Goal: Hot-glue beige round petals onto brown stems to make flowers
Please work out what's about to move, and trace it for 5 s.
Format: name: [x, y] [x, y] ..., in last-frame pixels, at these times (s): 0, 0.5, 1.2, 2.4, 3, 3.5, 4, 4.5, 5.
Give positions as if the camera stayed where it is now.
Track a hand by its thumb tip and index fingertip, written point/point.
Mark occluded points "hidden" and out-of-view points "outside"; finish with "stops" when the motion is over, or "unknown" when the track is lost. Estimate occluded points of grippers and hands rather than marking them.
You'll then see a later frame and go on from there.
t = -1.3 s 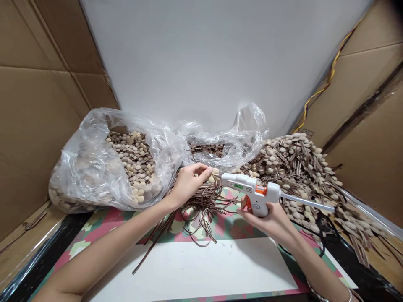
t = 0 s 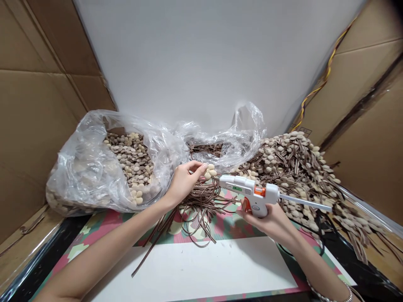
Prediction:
white and orange hot glue gun: [255, 193] [254, 193] [254, 193] [241, 205] [247, 206] stops
beige round-petal flower: [210, 171] [211, 176] [210, 175] [195, 158] [216, 191] [220, 195] stops
brown cord stem: hidden hidden hidden hidden [208, 170] [213, 178] [211, 191] [210, 195] [210, 195]
left hand: [209, 166]/[210, 169] [210, 169]/[211, 173] [208, 168]/[209, 172] [190, 158]/[194, 158] [212, 186]/[215, 187] [214, 190]/[218, 192] [219, 189]/[221, 193] stops
right hand: [241, 211]/[244, 209] [241, 211]/[244, 211] [242, 210]/[244, 210] [223, 189]/[217, 186] [215, 167]/[206, 169] [210, 172]/[212, 179] [210, 170]/[210, 170] stops

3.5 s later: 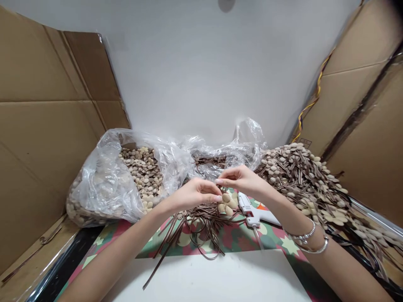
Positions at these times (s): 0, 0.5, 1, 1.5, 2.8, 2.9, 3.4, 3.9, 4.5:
beige round-petal flower: [227, 204] [230, 204] [230, 202] [230, 203] [231, 200] [227, 193] [228, 188] stops
brown cord stem: [220, 188] [219, 200] [218, 204] [218, 204] [228, 181] [241, 187] [239, 214] stops
left hand: [221, 199]/[226, 201] [226, 199]/[228, 202] [225, 198]/[229, 199] [226, 199]/[226, 201] [227, 195]/[228, 198] [223, 188]/[223, 192] [226, 188]/[222, 191] [228, 192]/[222, 190] [232, 194]/[229, 186]
right hand: [217, 182]/[219, 189] [217, 181]/[217, 181] [216, 180]/[215, 180] [216, 179]/[216, 181] [232, 178]/[228, 184] [241, 178]/[238, 185] [233, 198]/[230, 207] [233, 198]/[232, 208] [231, 199]/[232, 209]

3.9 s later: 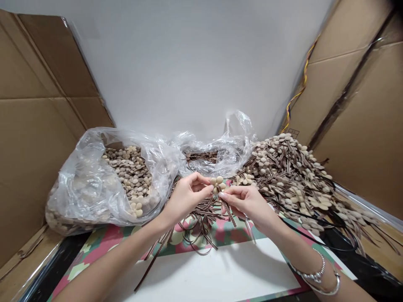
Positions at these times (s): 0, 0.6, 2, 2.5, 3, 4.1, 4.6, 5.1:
beige round-petal flower: [218, 185] [217, 185] [221, 190] [220, 192] [216, 195] [238, 178] [238, 179] [289, 133]
brown cord stem: [228, 210] [227, 210] [234, 212] [235, 208] [235, 203] [236, 195] [236, 197] hidden
left hand: [216, 188]/[210, 187] [220, 190]/[218, 181] [219, 196]/[219, 193] [219, 199]/[219, 190] [219, 189]/[218, 200] [131, 133]/[154, 141] unknown
right hand: [222, 194]/[221, 204] [219, 195]/[221, 205] [228, 198]/[235, 210] [228, 195]/[227, 197] [221, 210]/[217, 202] [245, 176]/[242, 175] [247, 176]/[243, 175] [292, 122]/[302, 126]

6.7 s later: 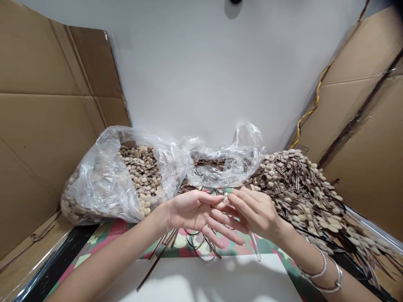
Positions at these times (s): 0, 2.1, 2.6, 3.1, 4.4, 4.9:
white and orange hot glue gun: [253, 219] [253, 219] [253, 219] [253, 219] [270, 229] [258, 226]
beige round-petal flower: hidden hidden hidden [156, 198] [209, 200] [212, 199]

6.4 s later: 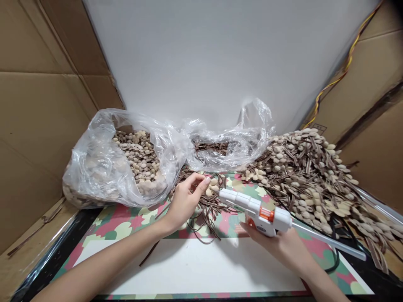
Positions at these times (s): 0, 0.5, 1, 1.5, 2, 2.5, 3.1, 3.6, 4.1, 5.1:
white and orange hot glue gun: [261, 215] [263, 215] [263, 215] [264, 214] [263, 215] [258, 205] [252, 204] [257, 204] stops
beige round-petal flower: [212, 187] [213, 186] [210, 182] [212, 188] [210, 186] [208, 182] [193, 167] [194, 176] [227, 187] [228, 190]
brown cord stem: hidden hidden hidden hidden hidden hidden hidden hidden [244, 181] [223, 178]
left hand: [208, 181]/[209, 184] [208, 181]/[209, 183] [206, 177]/[207, 180] [209, 182]/[209, 187] [208, 179]/[207, 185] [206, 174]/[206, 180] [190, 166]/[196, 167] [190, 173]/[192, 176] [222, 185]/[225, 185] [223, 187]/[226, 189]

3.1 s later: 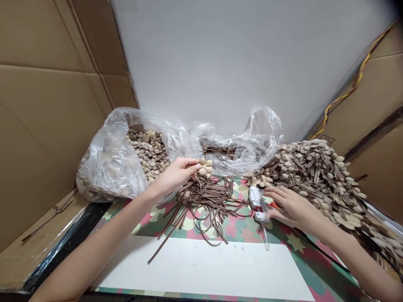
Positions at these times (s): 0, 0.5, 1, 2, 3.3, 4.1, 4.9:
beige round-petal flower: [205, 168] [208, 176] [239, 189] [240, 192] [245, 188] [246, 175] [244, 167]
brown cord stem: hidden hidden [258, 184] [235, 180] [233, 183] [232, 172] [230, 175]
left hand: [203, 166]/[209, 168] [204, 173]/[206, 176] [235, 186]/[238, 187] [236, 189]/[237, 191] [241, 185]/[242, 187] [241, 174]/[243, 173] [239, 166]/[243, 162]
right hand: [261, 211]/[258, 197] [230, 189]/[231, 194] [248, 177]/[237, 174] [236, 176]/[238, 181] [238, 170]/[232, 165] [241, 157]/[236, 161] [238, 154]/[235, 158]

